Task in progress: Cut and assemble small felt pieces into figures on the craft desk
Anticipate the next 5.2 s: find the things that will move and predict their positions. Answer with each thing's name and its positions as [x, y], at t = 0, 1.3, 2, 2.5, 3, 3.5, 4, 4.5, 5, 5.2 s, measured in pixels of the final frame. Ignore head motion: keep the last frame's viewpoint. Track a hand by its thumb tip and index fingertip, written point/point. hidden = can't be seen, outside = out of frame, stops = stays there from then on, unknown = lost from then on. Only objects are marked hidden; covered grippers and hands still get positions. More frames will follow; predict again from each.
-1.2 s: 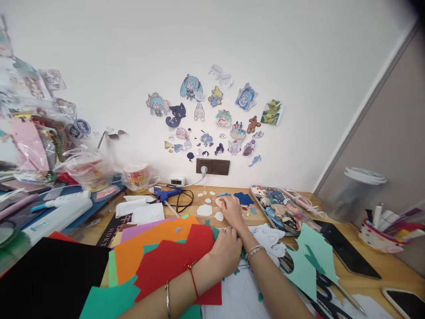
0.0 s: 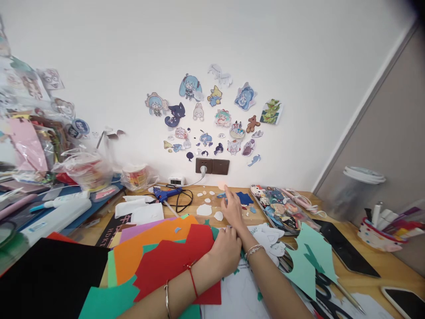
peach round felt piece: [222, 186] [226, 185] [228, 185] [225, 191] [225, 195] [225, 203] [229, 201] [226, 196] stops
right hand: [221, 196]/[223, 188] [221, 197]/[223, 186] [221, 198]/[221, 187] [219, 200]/[219, 192] [220, 202]/[221, 196] [224, 201]/[226, 198] [228, 199]/[230, 199] [228, 195]/[230, 195] stops

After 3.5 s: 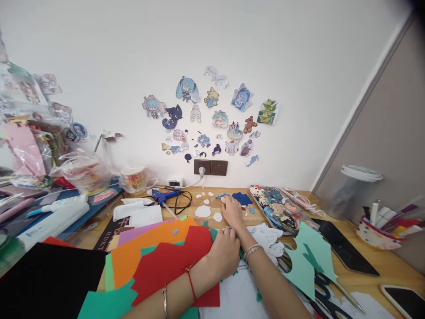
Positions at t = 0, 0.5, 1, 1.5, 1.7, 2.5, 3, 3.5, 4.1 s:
peach round felt piece: [223, 204] [227, 202] [224, 196] [225, 195] [225, 195] [226, 196] [227, 193] [226, 194] [229, 195]
right hand: [222, 202]/[224, 199] [226, 200]/[229, 200] [226, 195]/[228, 195] [227, 195]/[229, 194] [227, 195]/[228, 194] [223, 197]/[225, 193] [224, 196]/[226, 188] [223, 196]/[225, 189] [225, 197]/[227, 195]

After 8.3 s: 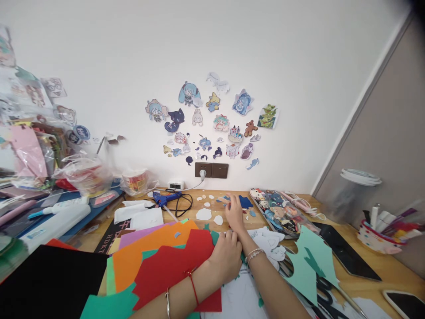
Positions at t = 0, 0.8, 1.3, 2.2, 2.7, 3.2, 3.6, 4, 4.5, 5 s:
peach round felt piece: [224, 201] [222, 201] [224, 195] [221, 200] [221, 201] [224, 206] [224, 205] [222, 205] [218, 208] [220, 208]
right hand: [225, 199]/[226, 194] [223, 201]/[225, 199] [225, 200]/[226, 194] [223, 200]/[224, 197] [222, 201]/[224, 202] [222, 202]/[224, 201] [223, 201]/[225, 198] [220, 203]/[221, 199] [216, 207]/[217, 205] [237, 202]/[240, 200]

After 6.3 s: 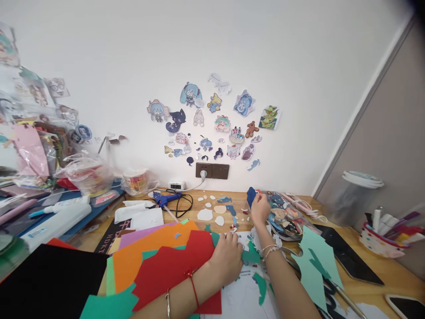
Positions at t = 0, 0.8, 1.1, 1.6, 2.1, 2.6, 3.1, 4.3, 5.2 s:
dark blue felt piece: [252, 197] [249, 200] [243, 200] stops
right hand: [256, 194]/[257, 195] [252, 196]/[254, 195] [248, 198]/[250, 198] [248, 202]/[250, 201] [245, 205]/[246, 204] [243, 206]/[244, 205] [240, 207]/[242, 204] [233, 206]/[233, 201] [232, 206]/[232, 203]

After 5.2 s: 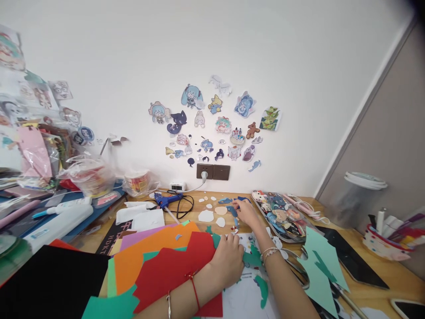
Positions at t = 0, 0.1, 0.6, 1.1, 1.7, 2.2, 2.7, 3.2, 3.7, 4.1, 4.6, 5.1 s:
right hand: [233, 207]/[233, 204] [233, 207]/[234, 206] [233, 207]/[234, 204] [219, 202]/[222, 200] [216, 201]/[218, 198] [218, 195]/[221, 192] [228, 195]/[231, 195] [227, 197]/[229, 195] [217, 197]/[220, 195] [218, 198]/[221, 196] [221, 197]/[223, 195] [217, 193]/[220, 192]

